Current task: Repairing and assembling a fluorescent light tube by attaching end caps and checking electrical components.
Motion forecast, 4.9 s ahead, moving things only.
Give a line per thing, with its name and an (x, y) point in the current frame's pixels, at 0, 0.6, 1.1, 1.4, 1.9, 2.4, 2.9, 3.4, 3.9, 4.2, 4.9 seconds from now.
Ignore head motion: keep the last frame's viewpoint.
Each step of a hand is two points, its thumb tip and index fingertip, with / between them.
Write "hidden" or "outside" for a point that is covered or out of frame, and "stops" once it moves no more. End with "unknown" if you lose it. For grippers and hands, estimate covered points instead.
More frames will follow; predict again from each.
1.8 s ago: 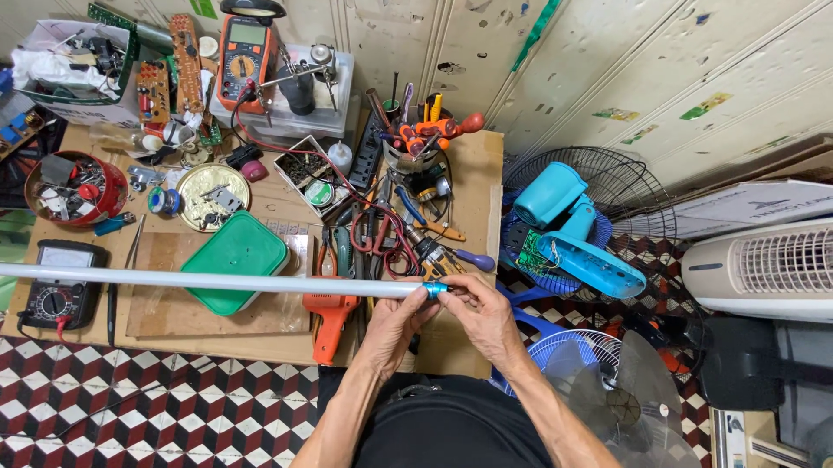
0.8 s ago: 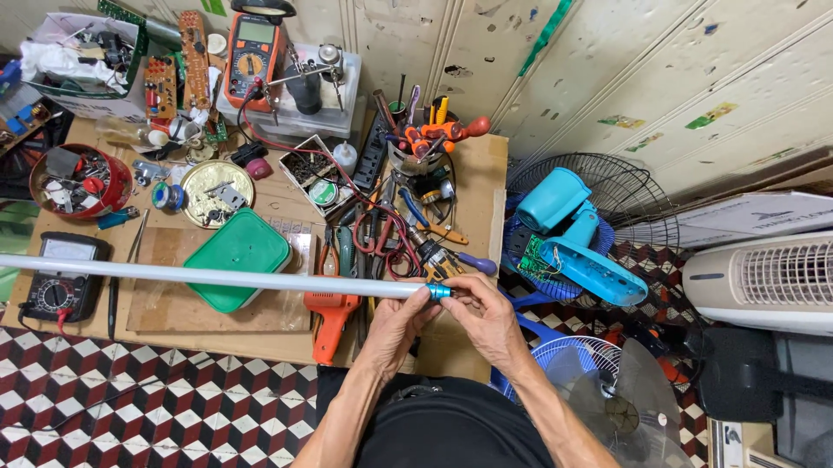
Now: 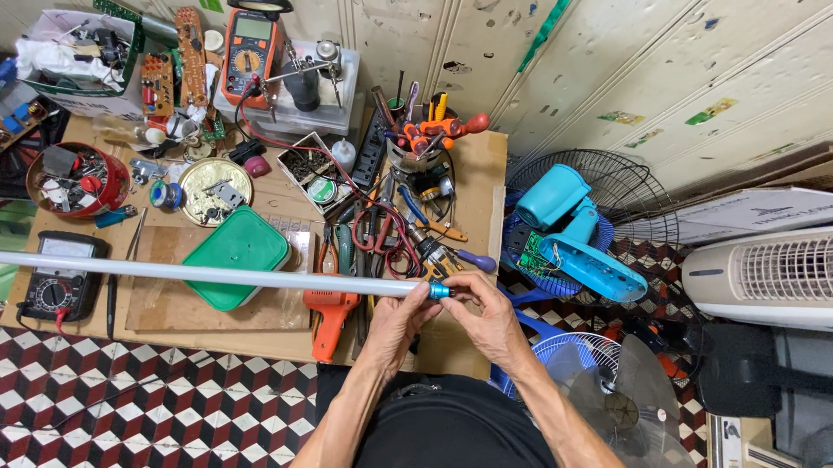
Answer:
left hand: (422, 285)/(430, 285) (420, 285)/(429, 285) (423, 283)/(430, 283) (423, 284)/(430, 284) (425, 292)/(425, 284) (431, 296)/(429, 289) (430, 291)/(431, 287) (429, 291)/(430, 285) (437, 286)/(438, 283) (439, 284)/(440, 280) (438, 276)/(445, 261)
right hand: (444, 303)/(445, 285) (442, 304)/(443, 285) (445, 303)/(446, 284) (444, 303)/(449, 277) (442, 307)/(451, 274) (444, 309)/(452, 275) (443, 305)/(452, 273) (444, 305)/(452, 273) (448, 301)/(456, 271) (448, 300)/(455, 268) (443, 293)/(444, 269)

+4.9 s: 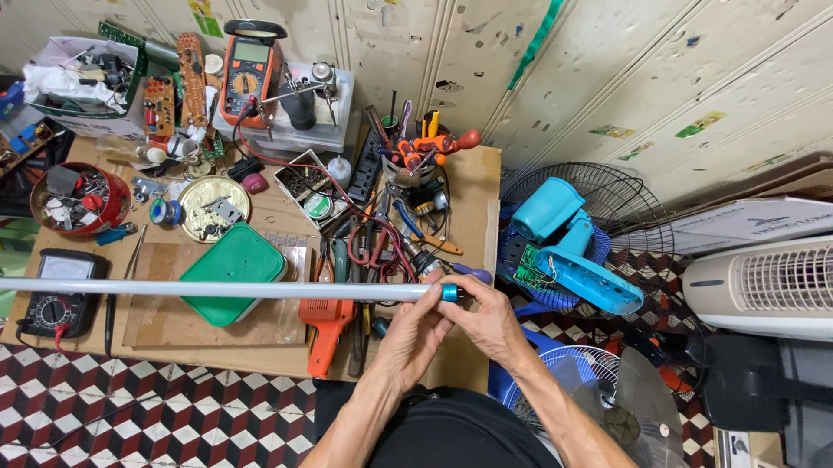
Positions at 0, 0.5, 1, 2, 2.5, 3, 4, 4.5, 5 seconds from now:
white light tube with blue end cap: (229, 290) (244, 275) (245, 273) (260, 276) (260, 275) (264, 279) (268, 280) stops
left hand: (433, 288)/(441, 274) (361, 292)/(388, 299) (397, 282)/(389, 272) (458, 279)/(464, 252) (438, 263)/(440, 246) (453, 271)/(442, 264) (481, 283)/(482, 260) (477, 284)/(475, 260) (477, 284)/(472, 262)
right hand: (439, 306)/(440, 282) (467, 282)/(462, 270) (471, 273)/(467, 275) (476, 265)/(470, 266) (482, 268)/(474, 267) (480, 273)/(474, 267) (480, 279)/(474, 263) (490, 277)/(484, 258) (487, 281)/(486, 263)

